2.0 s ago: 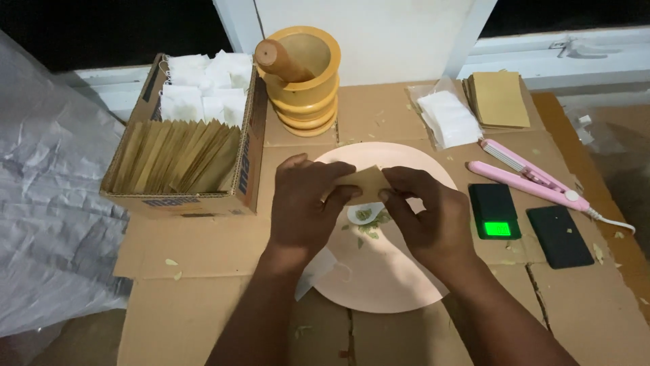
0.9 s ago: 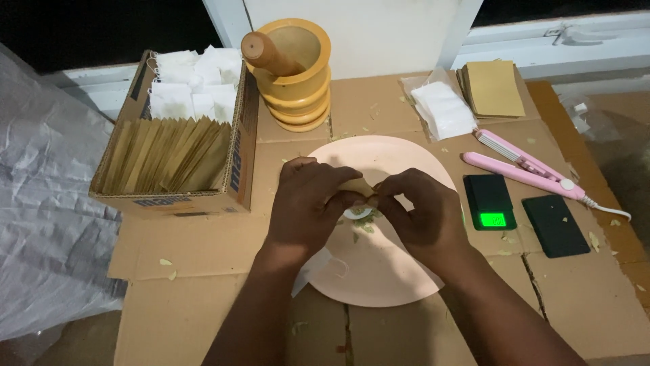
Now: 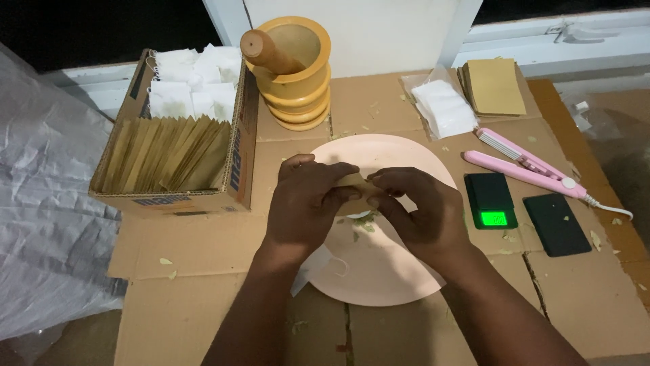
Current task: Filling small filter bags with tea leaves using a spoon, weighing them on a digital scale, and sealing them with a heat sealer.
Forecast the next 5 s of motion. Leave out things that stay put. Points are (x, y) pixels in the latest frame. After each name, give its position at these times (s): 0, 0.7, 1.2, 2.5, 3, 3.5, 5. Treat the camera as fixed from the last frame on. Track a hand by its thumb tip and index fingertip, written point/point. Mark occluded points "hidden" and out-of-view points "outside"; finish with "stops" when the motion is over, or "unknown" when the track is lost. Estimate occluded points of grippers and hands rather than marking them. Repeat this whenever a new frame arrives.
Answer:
brown kraft paper pouch: (357, 191) (355, 191) (354, 189) (360, 187) (366, 180) (364, 183) (357, 194)
left hand: (356, 190)/(353, 167) (358, 192)/(355, 167) (357, 187)/(352, 162) (362, 191)/(361, 167) (350, 187)/(347, 161) (325, 180)/(334, 165) (331, 204)/(349, 143)
right hand: (373, 192)/(375, 184) (369, 197)/(372, 189) (372, 193)/(367, 183) (368, 202)/(366, 191) (384, 187)/(392, 189) (378, 197)/(383, 201) (394, 184)/(380, 162)

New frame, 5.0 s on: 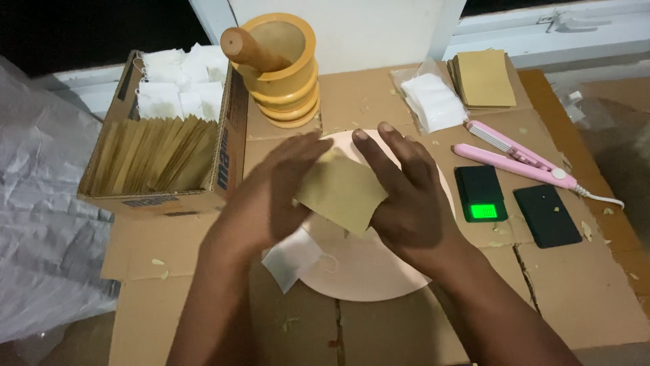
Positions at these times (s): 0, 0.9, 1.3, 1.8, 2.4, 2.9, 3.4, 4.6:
brown kraft paper pouch: (342, 192) (342, 179) (321, 191) (302, 194) (301, 192) (270, 180) (249, 173) (251, 173)
filled white tea filter bag: (292, 260) (292, 260) (292, 260) (292, 260) (292, 260) (292, 260) (288, 261) (331, 203)
left hand: (317, 202)/(333, 142) (313, 190)/(317, 153) (278, 188)/(291, 130) (270, 170)/(282, 133) (311, 186)/(290, 139) (257, 162)/(249, 133) (217, 154)/(237, 127) (221, 163)/(220, 130)
right hand: (379, 181)/(362, 159) (344, 211)/(366, 147) (352, 200)/(355, 148) (340, 210)/(333, 168) (347, 210)/(323, 173) (335, 217)/(321, 198) (293, 252)/(295, 221) (359, 188)/(344, 182)

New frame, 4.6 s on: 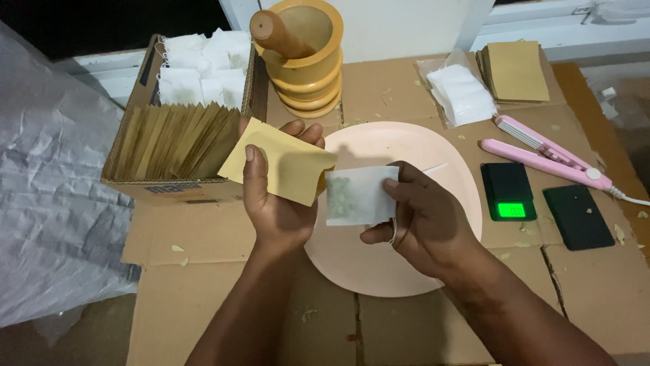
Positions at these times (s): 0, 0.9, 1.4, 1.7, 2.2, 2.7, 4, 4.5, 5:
brown kraft paper pouch: (278, 162) (289, 165) (295, 168) (298, 168) (319, 172) (371, 172) (381, 190) (381, 189) (389, 193)
filled white tea filter bag: (361, 196) (366, 189) (373, 192) (375, 194) (389, 196) (442, 165) (394, 170) (391, 173) (398, 178)
left hand: (251, 151)/(247, 117) (265, 156)/(255, 114) (278, 160)/(256, 116) (289, 167)/(258, 116) (318, 173)/(337, 128) (310, 147)/(298, 112) (400, 202)/(362, 144) (398, 208)/(365, 143) (397, 206)/(376, 148)
right hand: (390, 181)/(372, 175) (391, 179)/(376, 165) (378, 187)/(378, 169) (372, 190)/(374, 178) (370, 188)/(379, 184) (416, 175)/(430, 168) (409, 185)/(415, 187) (408, 186)/(405, 189) (406, 188)/(407, 184)

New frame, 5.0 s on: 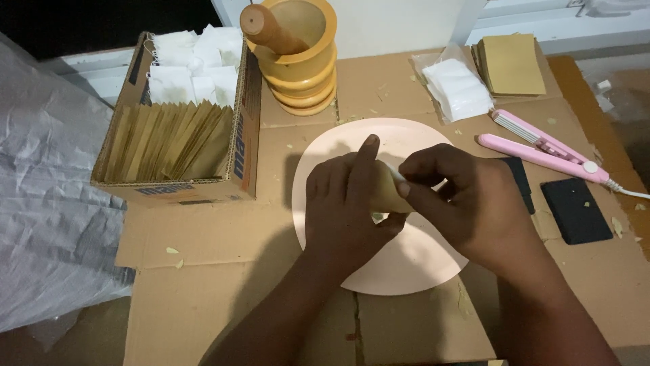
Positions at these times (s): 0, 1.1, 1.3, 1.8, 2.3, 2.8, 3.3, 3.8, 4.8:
brown kraft paper pouch: (386, 190) (409, 204) (414, 208) (414, 201) (395, 189) (401, 204) (395, 181) (343, 181) (339, 186)
left hand: (394, 203)/(372, 144) (398, 213)/(407, 159) (401, 217)/(414, 164) (398, 216)/(411, 161) (377, 219)/(390, 150) (383, 234)/(414, 172) (369, 197)/(367, 144) (309, 170)/(313, 140) (317, 167)/(315, 133)
right hand: (404, 184)/(405, 180) (437, 203)/(430, 202) (423, 196)/(428, 206) (441, 195)/(424, 192) (419, 175)/(413, 144) (409, 220)/(404, 217) (421, 189)/(410, 176) (373, 193)/(359, 179) (374, 213)/(364, 204)

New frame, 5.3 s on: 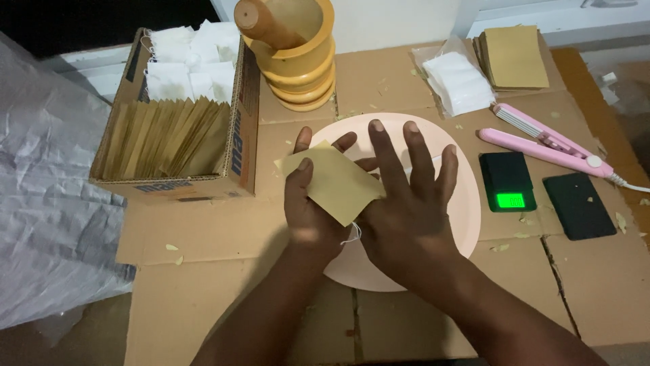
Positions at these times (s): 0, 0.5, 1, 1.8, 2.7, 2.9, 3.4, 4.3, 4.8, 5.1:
brown kraft paper pouch: (335, 183) (331, 183) (331, 184) (327, 180) (317, 174) (320, 177) (322, 176) (319, 173) (320, 173) (325, 176)
left hand: (310, 162)/(309, 130) (299, 158)/(305, 125) (300, 156)/(308, 133) (290, 154)/(305, 126) (268, 152)/(287, 127) (273, 150)/(291, 125) (270, 151)/(296, 128) (266, 149)/(297, 134) (262, 150)/(294, 136) (270, 152)/(305, 135)
right hand: (370, 209)/(361, 201) (365, 202)/(359, 191) (364, 214)/(350, 200) (370, 206)/(359, 206) (355, 202)/(362, 208) (363, 191)/(363, 196) (385, 187)/(355, 193) (384, 202)/(353, 187) (384, 200)/(351, 189) (372, 202)/(354, 195)

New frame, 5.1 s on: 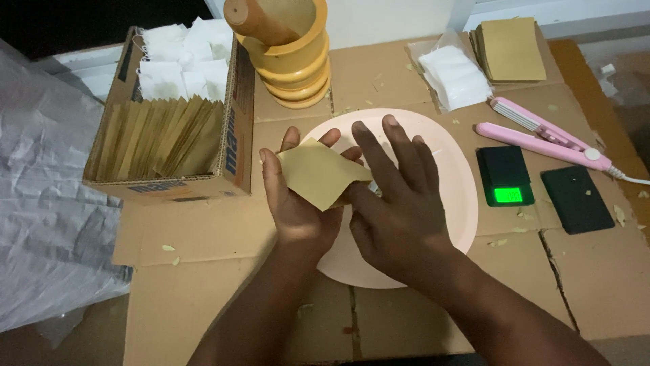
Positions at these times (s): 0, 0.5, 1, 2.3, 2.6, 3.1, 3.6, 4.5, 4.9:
brown kraft paper pouch: (319, 174) (315, 173) (353, 162) (379, 192) (376, 202) (366, 192) (363, 184) stops
left hand: (263, 151)/(299, 133) (255, 151)/(292, 135) (293, 146)/(304, 113) (369, 178)/(371, 162) (368, 177)/(367, 173) (348, 163)/(353, 172) (345, 159)/(349, 166) (352, 165)/(353, 174) (351, 165)/(345, 181)
right hand: (366, 200)/(349, 193) (378, 191)/(362, 176) (420, 170)/(400, 167) (407, 157)/(399, 138) (390, 168)/(391, 141) (392, 161)/(400, 135) (418, 138)/(421, 116) (530, 149)/(550, 148) (540, 160)/(550, 152)

